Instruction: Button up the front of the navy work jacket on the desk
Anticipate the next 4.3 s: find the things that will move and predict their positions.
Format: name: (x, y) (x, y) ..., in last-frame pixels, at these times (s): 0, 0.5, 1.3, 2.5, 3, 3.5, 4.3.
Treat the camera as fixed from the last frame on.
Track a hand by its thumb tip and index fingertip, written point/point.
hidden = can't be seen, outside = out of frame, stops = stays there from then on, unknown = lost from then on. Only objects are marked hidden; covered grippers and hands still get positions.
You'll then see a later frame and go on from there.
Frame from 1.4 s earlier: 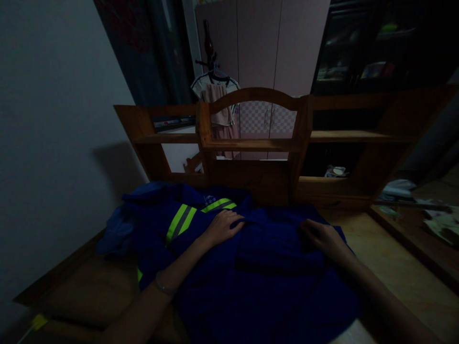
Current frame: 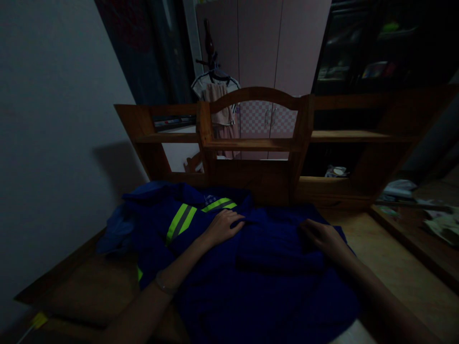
navy work jacket with reflective stripes: (250, 256) (250, 256) (248, 264) (302, 275) (314, 279) (289, 248) (277, 254)
left hand: (243, 223)/(246, 220) (243, 222)/(246, 220) (228, 209)/(226, 210) (156, 220)/(154, 224) (213, 221)/(215, 216) (78, 206)/(15, 189) (237, 221)/(236, 225)
right hand: (305, 228)/(304, 232) (305, 229)/(305, 233) (298, 236)/(301, 231) (413, 250)/(410, 246) unknown

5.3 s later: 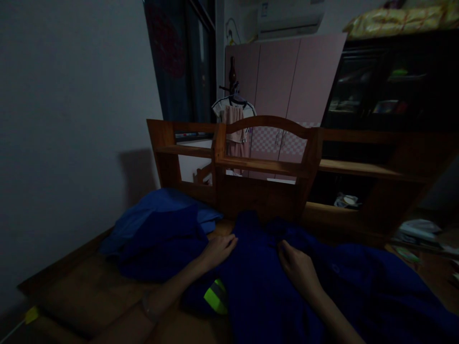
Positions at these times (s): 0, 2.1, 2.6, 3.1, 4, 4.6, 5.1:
navy work jacket with reflective stripes: (267, 275) (275, 330) (275, 263) (260, 299) (264, 283) (259, 277) (262, 280)
left hand: (237, 239)/(235, 247) (223, 307)/(228, 283) (154, 216)/(164, 203) (158, 211)/(160, 211) (244, 241)/(246, 230) (250, 264)/(245, 257) (249, 259)/(246, 260)
right hand: (282, 249)/(279, 252) (282, 232)/(288, 243) unknown

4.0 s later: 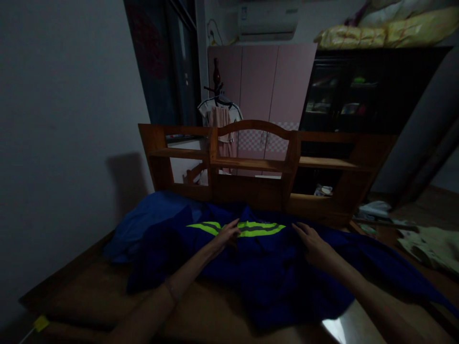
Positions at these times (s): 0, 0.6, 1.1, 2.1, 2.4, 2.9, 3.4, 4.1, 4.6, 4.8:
left hand: (243, 229)/(243, 220) (249, 247)/(244, 243) (248, 243)/(245, 245) (247, 242)/(244, 245) (248, 242)/(244, 244) (247, 238)/(244, 240) (247, 239)/(245, 239) (247, 249)/(248, 239) (243, 242)/(244, 239) (242, 244)/(244, 241)
right hand: (311, 248)/(292, 224) (253, 243)/(252, 239) (251, 248)/(253, 244) (253, 243)/(250, 242) (253, 244)/(251, 240) (252, 246)/(247, 240) (252, 246)/(248, 242) stops

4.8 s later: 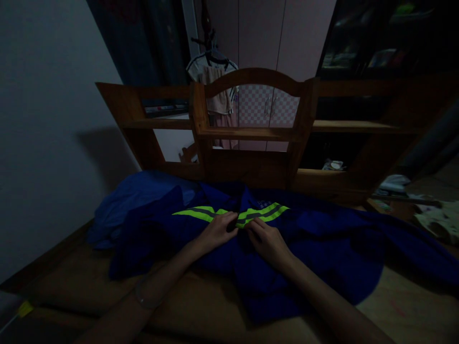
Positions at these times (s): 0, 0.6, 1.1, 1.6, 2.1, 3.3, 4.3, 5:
left hand: (237, 228)/(239, 225) (240, 231)/(242, 228) (239, 231)/(238, 229) (240, 229)/(238, 225) (238, 225)/(236, 225) (240, 225)/(235, 230) (242, 227)/(238, 224) (243, 220)/(239, 219)

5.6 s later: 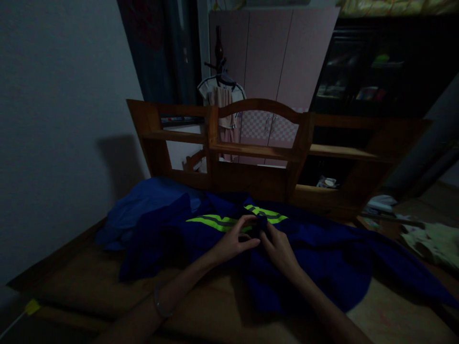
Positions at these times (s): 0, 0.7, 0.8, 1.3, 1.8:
navy work jacket with reflective stripes: (264, 250) (295, 215) (281, 219) (256, 270) (260, 261)
left hand: (259, 243)/(257, 221) (168, 151)/(180, 132) (137, 92)/(147, 72) (236, 192)/(243, 189) (273, 227)/(273, 219)
right hand: (263, 233)/(262, 234) (433, 104)/(413, 109) (450, 68)/(429, 82) (284, 216)/(287, 221) (289, 216)/(290, 222)

